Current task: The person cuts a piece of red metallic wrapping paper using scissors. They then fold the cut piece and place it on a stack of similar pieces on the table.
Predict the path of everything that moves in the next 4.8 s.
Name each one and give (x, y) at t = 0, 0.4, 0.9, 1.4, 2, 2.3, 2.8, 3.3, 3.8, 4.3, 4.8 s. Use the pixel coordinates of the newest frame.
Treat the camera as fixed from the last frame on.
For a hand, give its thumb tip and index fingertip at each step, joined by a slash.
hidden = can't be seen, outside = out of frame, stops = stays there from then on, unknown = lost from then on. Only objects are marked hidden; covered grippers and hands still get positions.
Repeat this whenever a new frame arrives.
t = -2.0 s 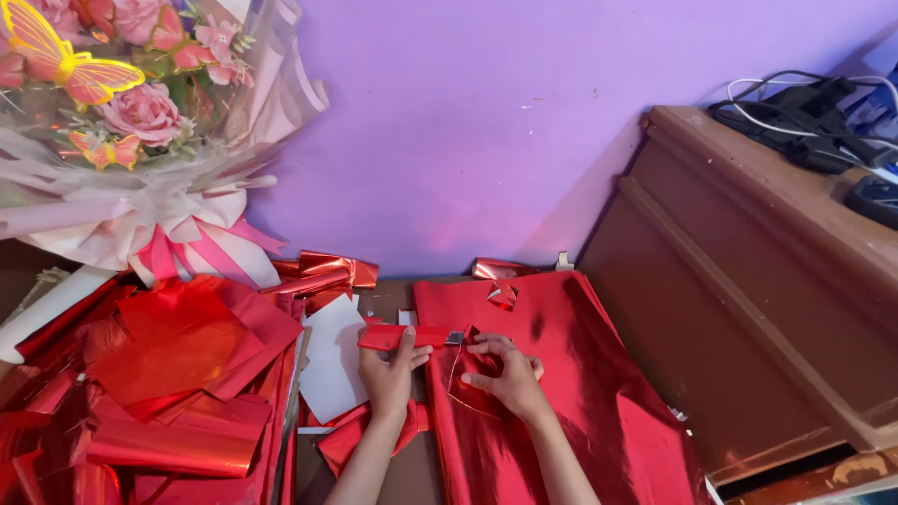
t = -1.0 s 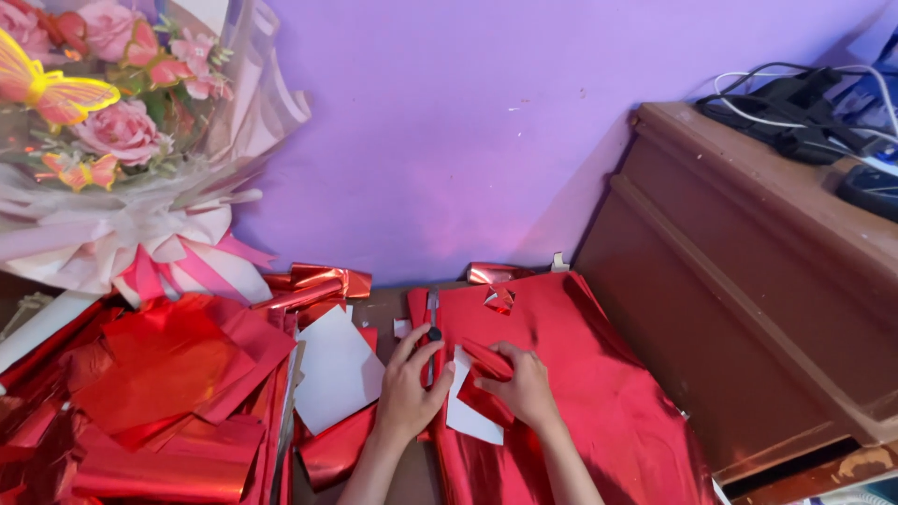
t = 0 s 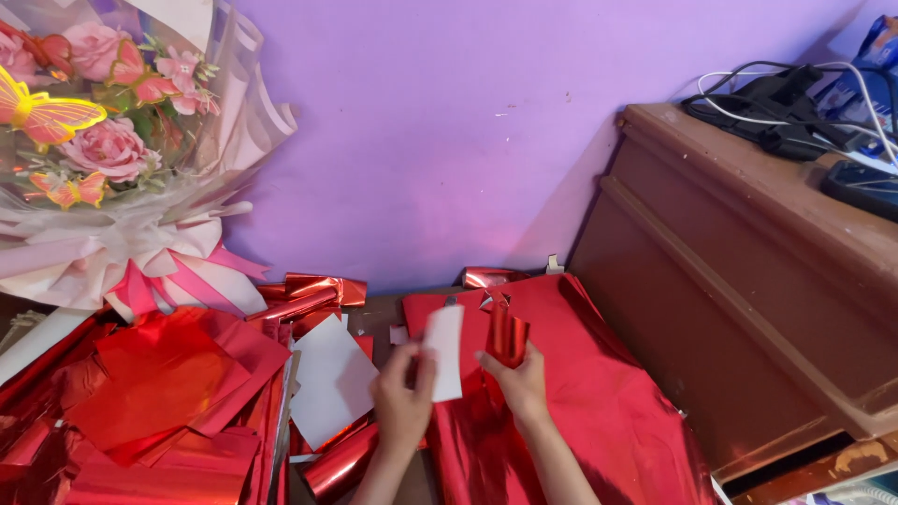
folded red foil paper piece: (502, 346) (481, 333) (472, 346) (446, 335) (466, 342) (461, 338) (464, 335) (380, 312) (172, 348) (203, 352) (203, 352)
white-backed red foil paper piece: (333, 380) (333, 380) (333, 380) (333, 380) (333, 380) (333, 380) (333, 380) (333, 380) (333, 380) (356, 356) (439, 368)
left hand: (430, 355)/(427, 354) (471, 378)/(475, 337) (455, 372)/(449, 349) (432, 357)/(424, 335) (447, 361)/(441, 357) (443, 357)/(435, 357) (444, 357)/(428, 355) (374, 338)/(381, 317) (197, 378)/(173, 366) (401, 383)/(392, 374) (418, 364)/(427, 349)
right hand: (478, 352)/(493, 344) (464, 368)/(465, 341) (474, 354)/(478, 335) (486, 345)/(511, 366) (477, 355)/(496, 371) (457, 365)/(471, 345) (469, 360)/(478, 352) (455, 388)/(459, 365) (454, 385)/(457, 370) (456, 388)/(459, 370) (442, 394)/(469, 317)

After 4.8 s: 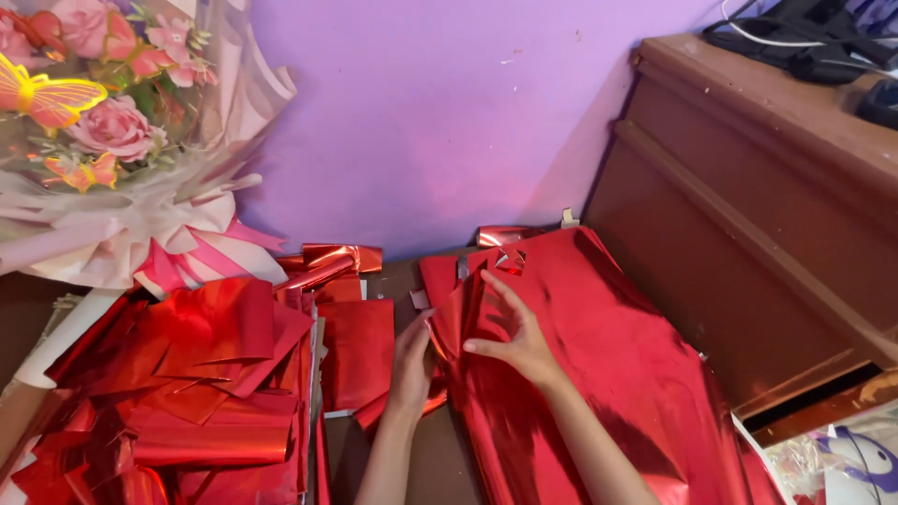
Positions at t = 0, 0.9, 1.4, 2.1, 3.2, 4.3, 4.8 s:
white-backed red foil paper piece: (456, 325) (478, 329) (476, 333) (479, 336) (471, 326) (478, 330) (481, 332)
left hand: (435, 323)/(443, 308) (453, 326)/(443, 310) (459, 331)/(445, 313) (453, 329)/(445, 317) (449, 327)/(442, 319) (454, 329)/(447, 322) (457, 329)/(450, 324)
right hand: (461, 350)/(482, 275) (476, 329)/(483, 298) (484, 327)/(489, 304) (484, 327)/(490, 308) (494, 318)/(498, 305) (497, 308)/(497, 297) (498, 308)/(501, 302)

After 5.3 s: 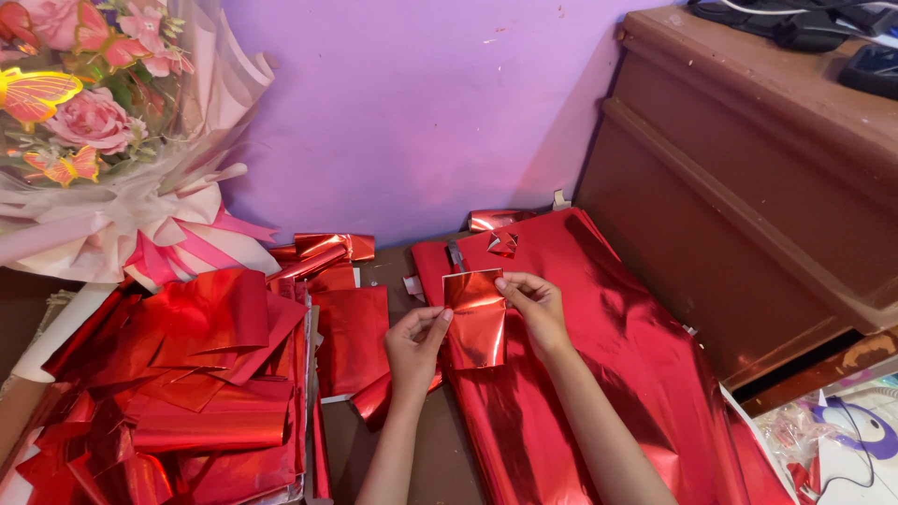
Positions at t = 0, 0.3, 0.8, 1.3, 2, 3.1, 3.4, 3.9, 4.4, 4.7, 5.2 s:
white-backed red foil paper piece: (474, 318) (475, 319) (479, 322) (459, 303) (461, 299) (452, 292) (453, 294) (453, 298) (469, 272) (460, 286) (456, 305)
left hand: (450, 313)/(445, 308) (451, 313)/(446, 308) (454, 314)/(448, 309) (432, 306)/(427, 303) (436, 308)/(430, 304) (424, 304)/(420, 302) (425, 305)/(420, 303) (424, 304)/(421, 300) (449, 306)/(425, 284) (426, 306)/(428, 302) (418, 295)/(422, 297)
right hand: (493, 282)/(494, 275) (495, 280)/(496, 276) (500, 277)/(502, 276) (492, 289)/(486, 282) (487, 297)/(487, 291) (481, 303)/(483, 295) (481, 303)/(483, 297) (475, 301)/(475, 297) (489, 285)/(494, 293) (489, 283)/(491, 254) (487, 285)/(486, 274)

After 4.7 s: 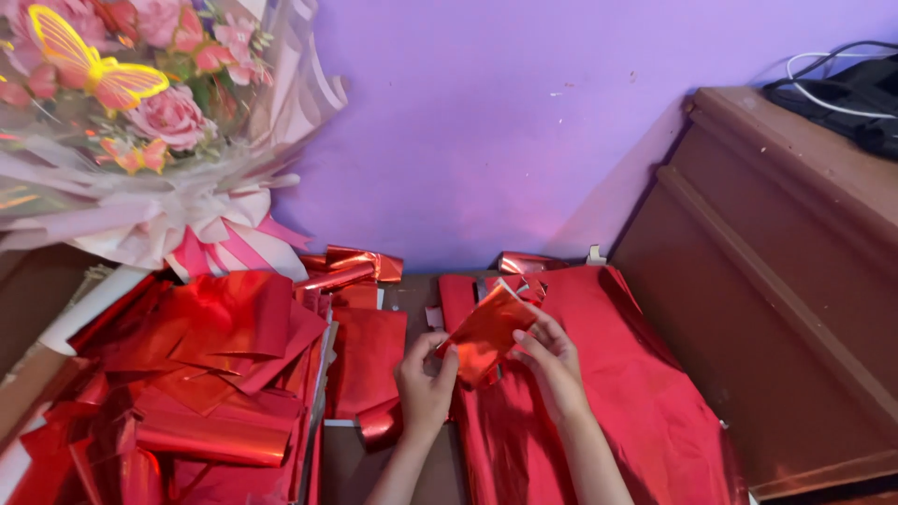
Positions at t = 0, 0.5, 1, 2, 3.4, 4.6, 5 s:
red utility knife: (480, 292) (480, 292) (480, 292) (480, 292) (480, 292) (480, 292) (501, 322)
white-backed red foil paper piece: (487, 332) (480, 352) (484, 358) (510, 348) (522, 346) (546, 384) (543, 388)
left hand: (450, 348)/(452, 344) (444, 336)/(448, 338) (450, 336)/(449, 334) (508, 401)/(493, 414) outside/(575, 449) (535, 409)/(535, 396) (517, 349)/(506, 331)
right hand: (518, 335)/(523, 304) (514, 336)/(515, 324) (512, 341)/(510, 324) (540, 360)/(531, 347) (544, 348)/(542, 335) (562, 408)/(564, 390) (560, 408)/(560, 393)

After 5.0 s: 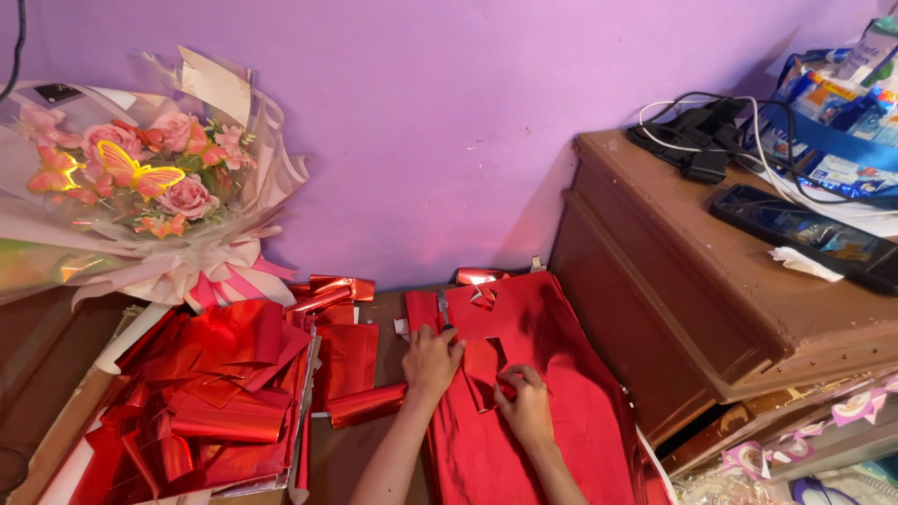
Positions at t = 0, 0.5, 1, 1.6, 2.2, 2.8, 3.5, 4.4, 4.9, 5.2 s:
red utility knife: (445, 321) (419, 338) (417, 357) (431, 366) (432, 367) (411, 388) (408, 392) (403, 382) (407, 386) (417, 405)
white-backed red foil paper piece: (485, 372) (480, 372) (476, 372) (477, 375) (476, 378) (473, 383) stops
left hand: (462, 342)/(455, 329) (434, 355)/(434, 349) (406, 377)/(425, 363) (448, 379)/(455, 370) (450, 373)/(458, 363) (454, 389)/(449, 377) (454, 380)/(447, 369) (446, 363)/(440, 354) (447, 366)/(441, 354) (457, 397)/(451, 381)
right hand: (498, 386)/(499, 375) (497, 390)/(490, 373) (495, 391)/(486, 375) (496, 387)/(494, 375) (482, 394)/(475, 383) (476, 403)/(472, 378) stops

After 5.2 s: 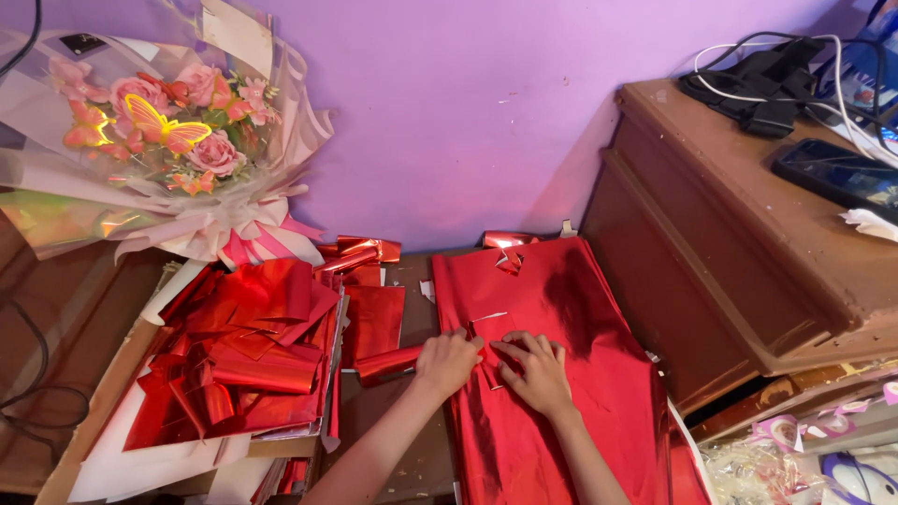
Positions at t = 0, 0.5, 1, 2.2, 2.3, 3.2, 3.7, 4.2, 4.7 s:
red utility knife: (441, 365) (440, 385) (425, 345) (430, 341) (428, 331) (430, 329) (444, 363) (439, 355) (431, 347)
white-backed red foil paper piece: (495, 348) (493, 346) (494, 346) (497, 346) (497, 344) (513, 333) (521, 337) (518, 337) (512, 341)
left hand: (480, 359)/(475, 343) (485, 388)/(477, 379) (469, 333)/(458, 333) (473, 328)/(468, 316) (460, 310)/(464, 306) (404, 344)/(404, 327) (408, 360)/(416, 362) (387, 345)/(413, 356) (405, 348)/(404, 349)
right hand: (501, 367)/(494, 343) (497, 372)/(493, 348) (497, 372)/(493, 347) (495, 368)/(501, 358) (504, 371)/(497, 355) (504, 351)/(507, 342) (513, 351)/(512, 343) (513, 344)/(513, 346) (518, 339)/(514, 341)

